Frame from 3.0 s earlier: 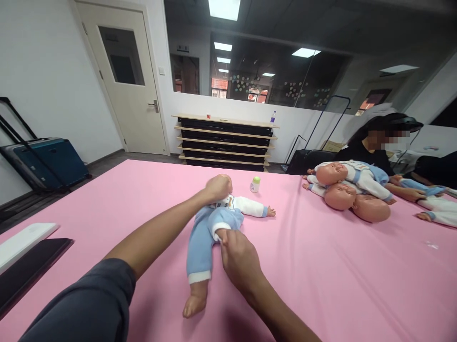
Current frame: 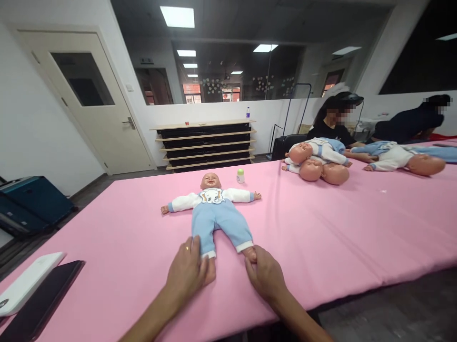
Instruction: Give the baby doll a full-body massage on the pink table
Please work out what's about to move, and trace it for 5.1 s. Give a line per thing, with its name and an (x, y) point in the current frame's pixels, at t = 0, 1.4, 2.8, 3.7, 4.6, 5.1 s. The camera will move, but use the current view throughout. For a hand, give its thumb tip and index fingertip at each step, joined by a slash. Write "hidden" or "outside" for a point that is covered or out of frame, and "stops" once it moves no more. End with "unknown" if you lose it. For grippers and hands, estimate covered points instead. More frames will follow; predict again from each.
baby doll in blue and white elephant romper: (213, 210) (213, 213) (217, 219) (219, 221) (215, 221) (215, 221)
left hand: (203, 253)/(199, 234) (199, 283)/(196, 261) (254, 189)/(252, 193) stops
right hand: (251, 258)/(253, 250) (248, 264)/(253, 260) (254, 193)/(257, 189) unknown

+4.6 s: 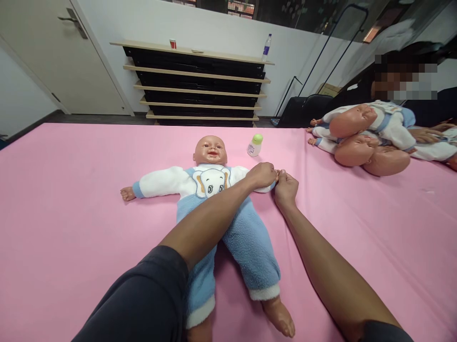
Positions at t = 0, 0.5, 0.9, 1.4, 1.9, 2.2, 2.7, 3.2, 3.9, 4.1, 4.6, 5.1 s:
left hand: (275, 171)/(273, 177) (276, 171)/(272, 176) (276, 171)/(273, 177) (275, 171)/(272, 178) (274, 171)/(270, 178) (272, 170)/(269, 176) (273, 172)/(270, 177) (278, 180)/(274, 177) (278, 184)/(271, 181) (277, 183)/(271, 179) (277, 185)/(271, 180) (273, 187)/(271, 181)

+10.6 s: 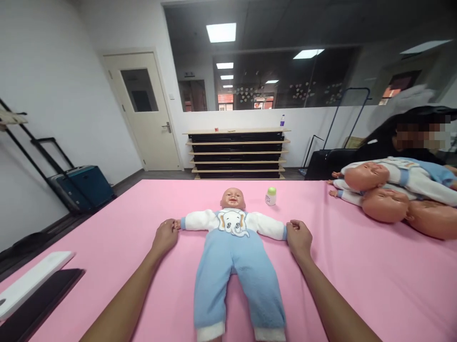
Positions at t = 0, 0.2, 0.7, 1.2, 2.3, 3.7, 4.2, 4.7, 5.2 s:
left hand: (177, 228)/(178, 226) (179, 223)/(180, 219) (179, 216)/(183, 217) unknown
right hand: (289, 224)/(290, 222) (283, 221)/(287, 214) (176, 214)/(176, 215) (177, 215)/(175, 214) (178, 216)/(176, 212) (177, 215)/(177, 211) (178, 214)/(178, 210) stops

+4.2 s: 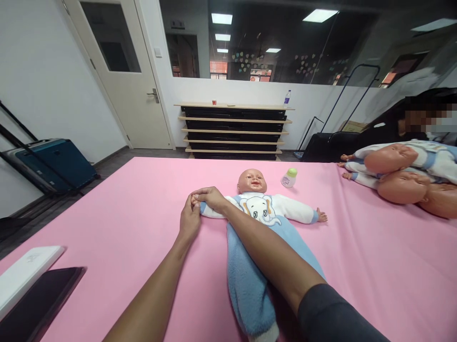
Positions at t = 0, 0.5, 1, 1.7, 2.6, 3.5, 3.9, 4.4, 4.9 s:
left hand: (200, 203)/(199, 192) (200, 202)/(200, 191) (201, 201)/(200, 192) (201, 201)/(201, 193) (201, 201)/(198, 191) (199, 201)/(195, 192) (198, 201)/(189, 193) stops

